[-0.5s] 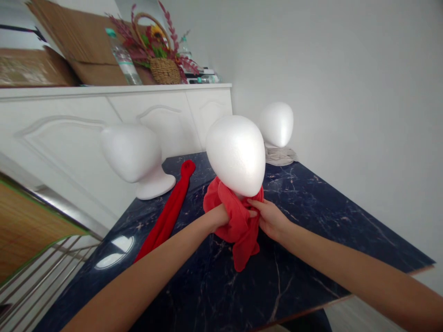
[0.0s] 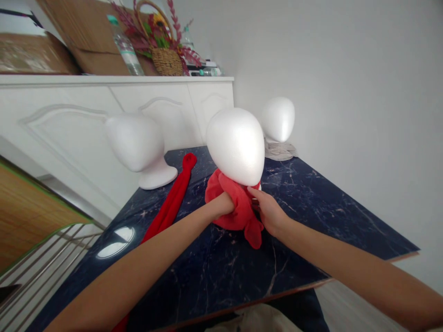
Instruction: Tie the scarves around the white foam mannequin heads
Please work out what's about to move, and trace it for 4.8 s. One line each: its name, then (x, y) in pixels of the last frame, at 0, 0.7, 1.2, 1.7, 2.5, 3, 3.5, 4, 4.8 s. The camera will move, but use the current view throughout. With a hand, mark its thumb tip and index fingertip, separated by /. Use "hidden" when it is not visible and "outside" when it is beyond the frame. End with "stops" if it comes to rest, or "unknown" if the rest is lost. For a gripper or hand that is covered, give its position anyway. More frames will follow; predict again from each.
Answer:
white foam mannequin head: (236, 153) (236, 153) (236, 153) (236, 153) (236, 153) (236, 153) (275, 135) (298, 136) (299, 137)
coral pink scarf: (237, 207) (235, 193) (235, 197) (242, 199) (250, 201) (247, 200) (285, 184) (306, 171) (303, 171)
right hand: (247, 189)/(246, 187) (260, 192)/(259, 188) (255, 197)/(247, 209) (233, 192)/(227, 201) (240, 203)/(234, 211) (265, 183)/(267, 174) (295, 159)/(281, 156) (315, 151)/(301, 154) (332, 172)/(325, 170)

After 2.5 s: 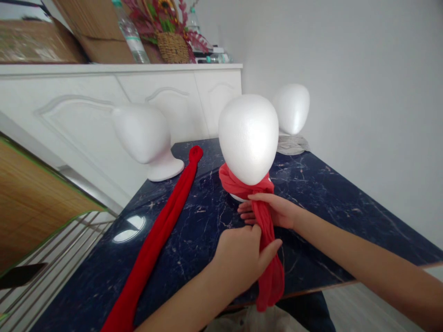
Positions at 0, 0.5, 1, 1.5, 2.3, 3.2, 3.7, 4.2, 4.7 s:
white foam mannequin head: (248, 146) (248, 146) (289, 126) (313, 128) (314, 129) (311, 134) stops
white foam mannequin head: (145, 139) (145, 139) (145, 139) (145, 139) (145, 139) (145, 139) (145, 139) (133, 115) (242, 152)
coral pink scarf: (258, 196) (255, 195) (297, 180) (319, 167) (315, 167) (308, 168) stops
left hand: (276, 238)/(260, 242) (234, 182)/(221, 159) unknown
right hand: (248, 198)/(241, 207) (275, 178)/(276, 169) (311, 153)/(294, 150) (332, 145)/(315, 148) (348, 169)/(340, 167) (281, 174)/(275, 165) (158, 135)/(151, 141) (166, 112)/(159, 116) (271, 145)/(255, 146)

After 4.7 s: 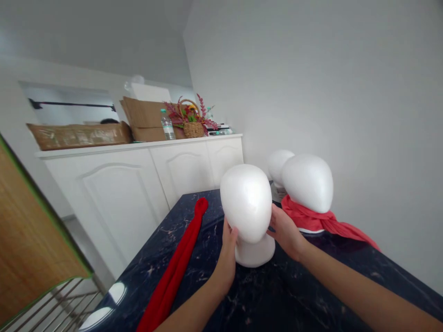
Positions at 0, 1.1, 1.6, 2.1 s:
bright red scarf: (173, 272) hidden (181, 267) (172, 264)

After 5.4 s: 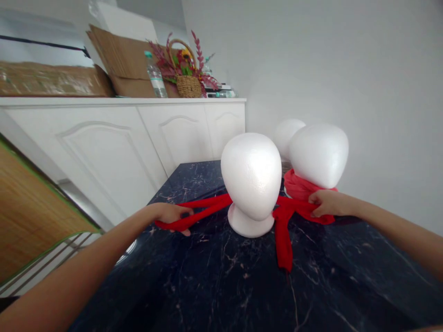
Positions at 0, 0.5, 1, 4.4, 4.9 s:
white foam mannequin head: (251, 183) (251, 183) (251, 183) (260, 177) (259, 175)
bright red scarf: (225, 201) (223, 221) (249, 238) (262, 245) (264, 243)
right hand: (314, 214)/(317, 214) (269, 223)/(268, 224) (248, 235)/(246, 225) (251, 228)/(249, 201) (248, 224)/(249, 199)

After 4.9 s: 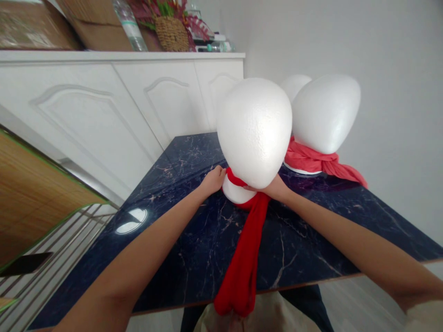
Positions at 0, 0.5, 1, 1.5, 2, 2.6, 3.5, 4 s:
white foam mannequin head: (253, 140) (252, 141) (248, 145) (248, 145) (248, 145) (248, 145) (248, 148) (346, 143)
bright red scarf: (258, 207) (259, 205) (259, 204) (258, 205) (266, 200) (264, 194) (263, 199) (337, 219)
left hand: (228, 170)/(228, 175) (225, 175)/(232, 176) (234, 220)/(232, 206) (253, 235)/(256, 237) (273, 284)/(274, 290) (257, 313)/(257, 313) (255, 196)/(243, 172) (340, 227)/(304, 182)
right hand: (242, 190)/(244, 166) (243, 189)/(246, 163) (267, 191)/(270, 171) (262, 216)/(255, 228) (260, 185)/(257, 188) (262, 181)/(275, 191) (256, 192)/(258, 164) (353, 211)/(337, 171)

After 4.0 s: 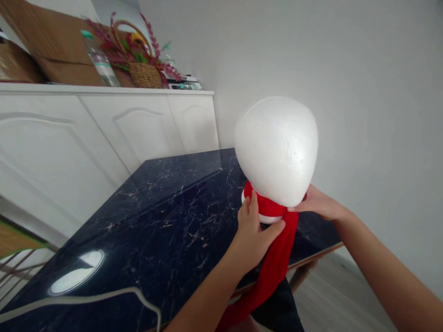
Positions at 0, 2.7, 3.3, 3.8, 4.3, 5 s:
white foam mannequin head: (276, 159) (300, 169) stops
bright red scarf: (285, 219) (304, 207) stops

